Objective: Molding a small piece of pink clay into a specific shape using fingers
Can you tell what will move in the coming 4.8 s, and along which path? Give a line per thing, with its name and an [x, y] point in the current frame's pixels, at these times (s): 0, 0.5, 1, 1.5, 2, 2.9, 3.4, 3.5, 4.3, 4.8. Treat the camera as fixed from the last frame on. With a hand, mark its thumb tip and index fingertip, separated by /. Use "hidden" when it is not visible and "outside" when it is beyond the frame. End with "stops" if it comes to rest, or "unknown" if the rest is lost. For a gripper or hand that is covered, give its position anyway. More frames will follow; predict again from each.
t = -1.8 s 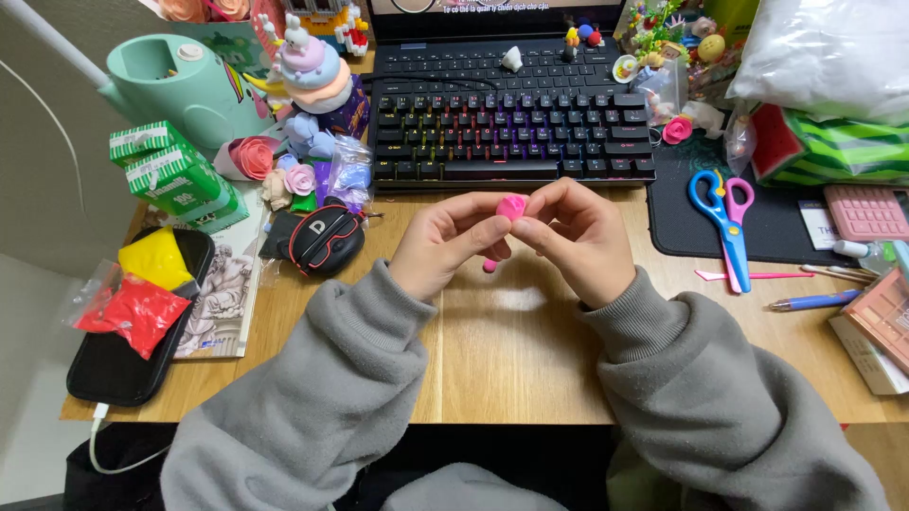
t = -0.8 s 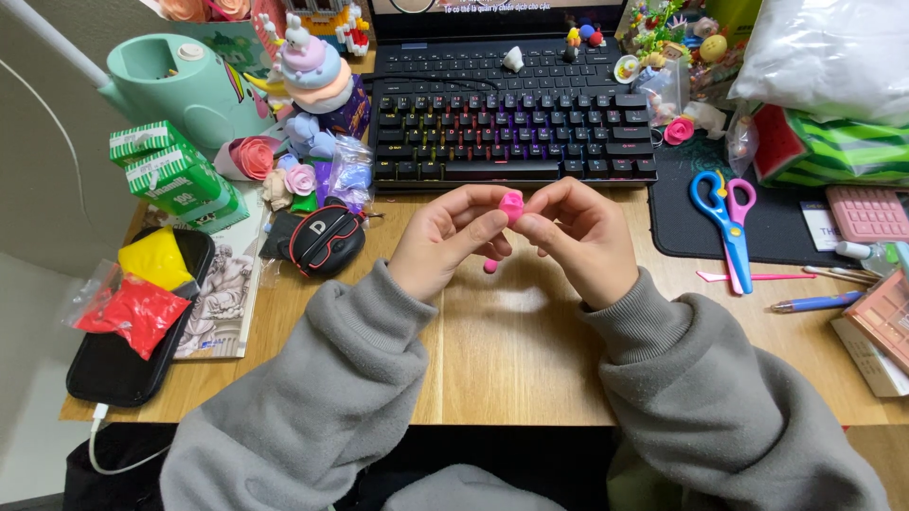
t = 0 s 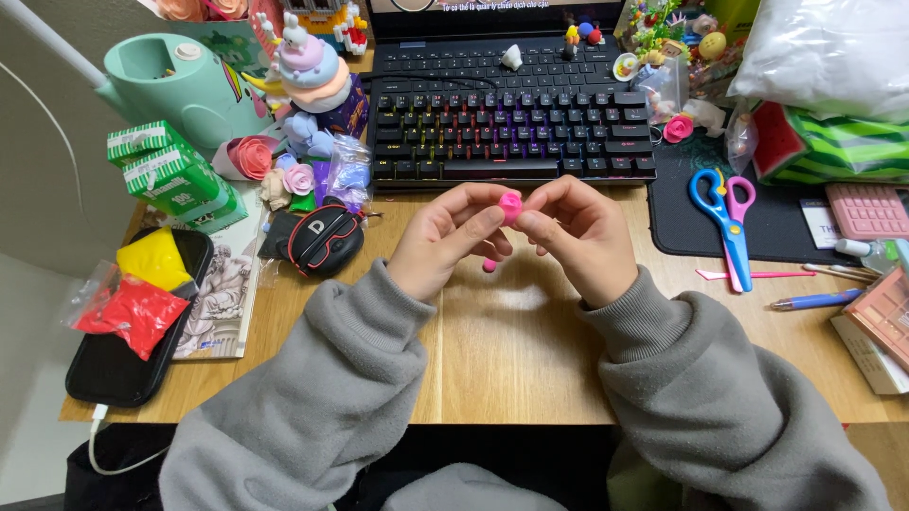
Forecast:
left hand: [504, 212]/[514, 193] [504, 214]/[516, 193] [502, 214]/[508, 188] [507, 225]/[501, 192] [517, 231]/[508, 193] [510, 230]/[502, 193] [508, 228]/[491, 198] [513, 232]/[493, 197] [524, 239]/[511, 184] [523, 239]/[510, 190]
right hand: [518, 215]/[526, 209] [517, 215]/[527, 205] [524, 206]/[521, 191] [534, 208]/[525, 179] [523, 214]/[519, 184] [516, 222]/[515, 189] [533, 209]/[507, 198] [528, 212]/[503, 200] [525, 211]/[501, 202] [520, 210]/[495, 204]

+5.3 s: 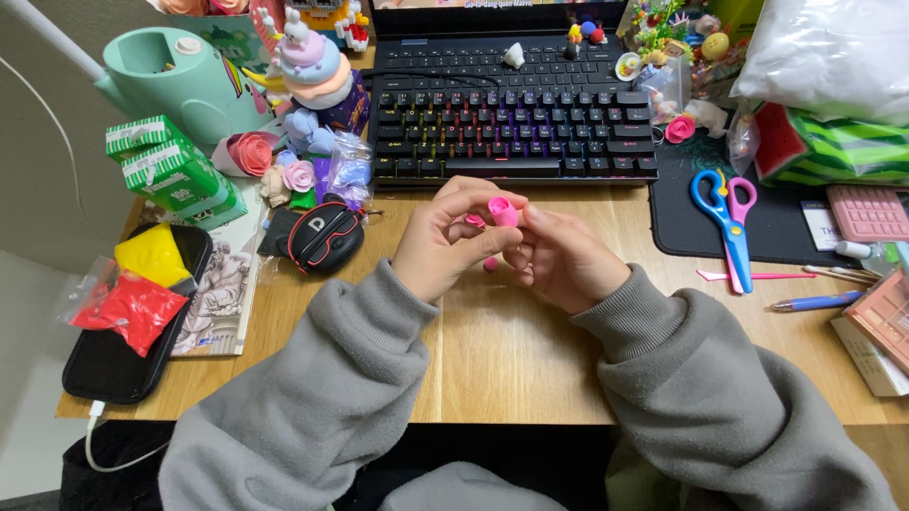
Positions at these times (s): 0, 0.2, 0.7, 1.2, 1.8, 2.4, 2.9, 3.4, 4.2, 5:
pink clay rosebud: [503, 213] [491, 215] [513, 213] [513, 211] [514, 208] [511, 208] [512, 209] [526, 201] [526, 219] [526, 231]
small pink clay ball: [490, 263] [490, 263] [490, 263] [490, 263] [490, 263] [490, 263] [490, 263] [490, 263] hidden [488, 229]
left hand: [524, 237]/[522, 199] [522, 237]/[511, 198] [527, 240]/[524, 195] [520, 234]/[517, 201] [509, 221]/[516, 195] [515, 227]/[517, 198] [516, 224]/[519, 202] [523, 233]/[518, 188] [500, 271]/[502, 253] [508, 235]/[513, 204]
right hand: [526, 206]/[500, 222] [527, 204]/[495, 215] [528, 210]/[502, 225] [525, 214]/[503, 226] [529, 213]/[504, 227] [527, 206]/[498, 228] [530, 208]/[500, 220] [544, 195]/[513, 213] [525, 229]/[533, 211] [529, 242]/[534, 205]

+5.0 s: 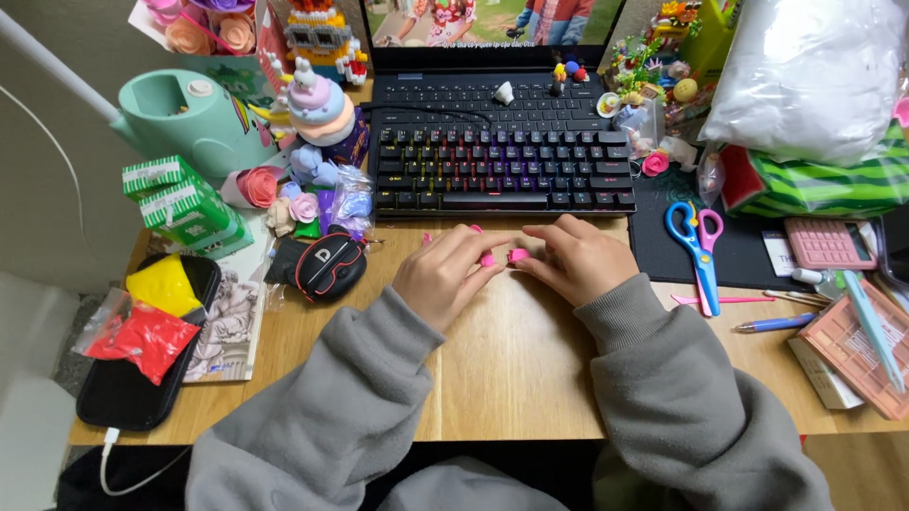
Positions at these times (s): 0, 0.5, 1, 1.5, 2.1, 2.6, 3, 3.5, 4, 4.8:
small pink clay ball: [487, 260] [509, 260] [511, 253] [513, 254] [515, 254] [516, 253] [524, 246] [512, 255] [502, 260] [510, 251]
left hand: [505, 264]/[509, 237] [510, 261]/[528, 231] [515, 262]/[519, 237] [505, 255]/[500, 257] [509, 256]/[518, 242] [508, 261]/[514, 238] [512, 266]/[515, 236] [513, 261]/[516, 241] [514, 262]/[498, 261] [513, 260]/[511, 244]
right hand: [521, 266]/[525, 231] [517, 255]/[507, 266] [522, 251]/[518, 260] [513, 255]/[504, 255] [521, 253]/[511, 264] [513, 260]/[505, 260] [517, 253]/[515, 261] [525, 248]/[504, 263] [519, 254]/[502, 279] [524, 247]/[513, 257]

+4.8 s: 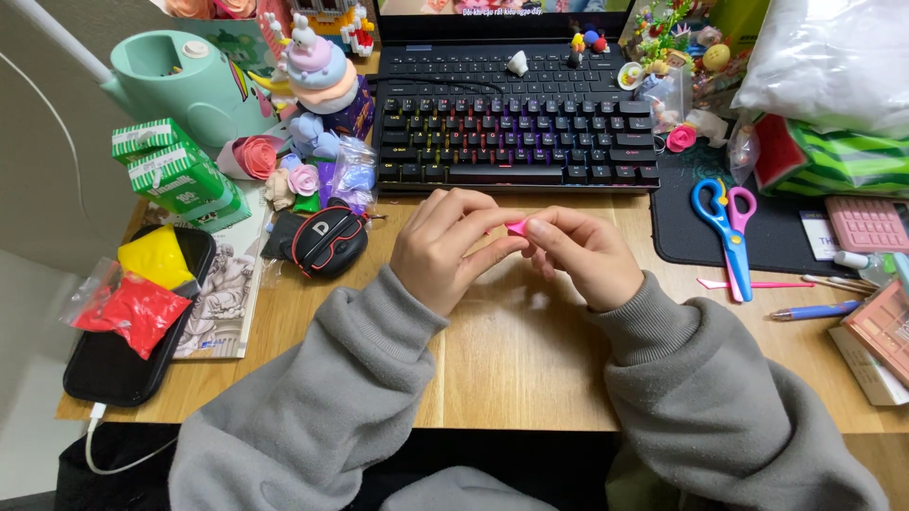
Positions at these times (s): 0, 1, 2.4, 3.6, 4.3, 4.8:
small pink clay ball: [517, 227] [510, 233] [508, 243] [504, 238] [506, 234] [506, 230]
left hand: [520, 234]/[518, 215] [519, 236]/[539, 187] [525, 245]/[530, 190] [516, 236]/[517, 201] [512, 232]/[524, 212] [512, 228]/[518, 209]
right hand: [534, 224]/[521, 237] [520, 235]/[505, 254] [516, 244]/[506, 259] [525, 232]/[515, 236] [523, 237]/[522, 238] [544, 214]/[534, 220]

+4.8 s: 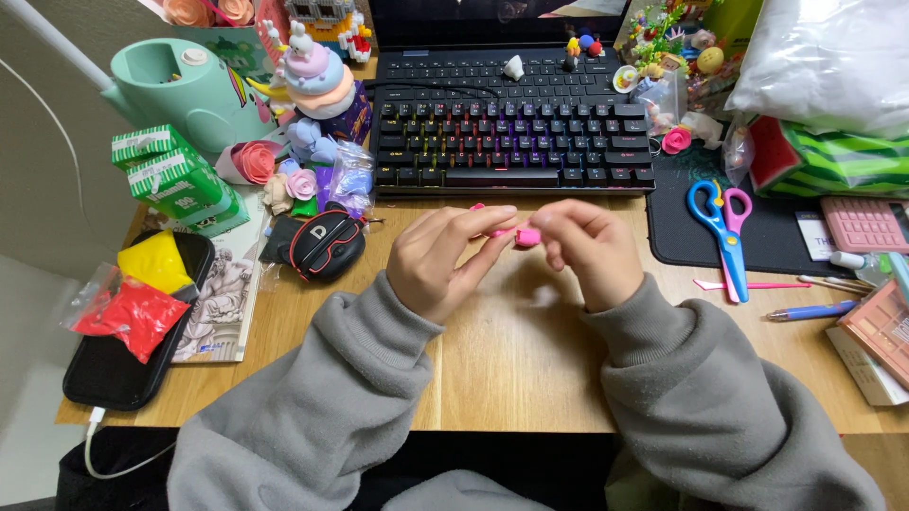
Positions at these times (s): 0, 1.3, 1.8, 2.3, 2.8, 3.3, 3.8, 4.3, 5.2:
small pink clay ball: [500, 231] [517, 233] [502, 220] [531, 256] [499, 230] [510, 229] [507, 224] stops
left hand: [506, 229]/[511, 211] [510, 235]/[512, 210] [500, 228]/[509, 206] [534, 260]/[536, 245] [505, 238]/[497, 221] [511, 235]/[507, 220] [507, 226]/[509, 215] stops
right hand: [539, 216]/[530, 222] [536, 216]/[539, 230] [517, 241]/[518, 250] [546, 209]/[543, 251] [536, 214]/[520, 219] [543, 212]/[531, 200] [555, 212]/[541, 193] [544, 214]/[536, 192] [559, 205]/[544, 219]

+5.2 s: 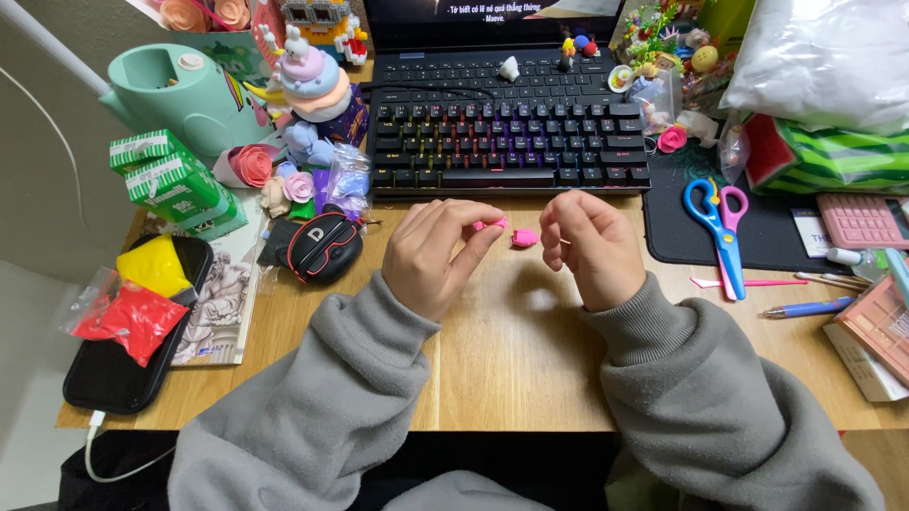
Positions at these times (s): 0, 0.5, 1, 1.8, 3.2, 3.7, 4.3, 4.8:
small pink clay ball: [500, 223] [507, 230] [500, 230] [499, 233] [511, 224] [498, 225] [486, 211] [510, 259]
left hand: [499, 225]/[500, 212] [502, 228]/[497, 228] [502, 233]/[500, 222] [504, 233]/[504, 221] [505, 232]/[514, 218] [500, 227]/[505, 200] [479, 212]/[478, 188] [513, 240]/[520, 220]
right hand: [555, 204]/[540, 219] [541, 207]/[520, 214] [516, 231]/[510, 218] [511, 231]/[510, 230] [523, 228]/[529, 216] [522, 227]/[518, 216] [524, 224]/[527, 195] [582, 186]/[557, 227]

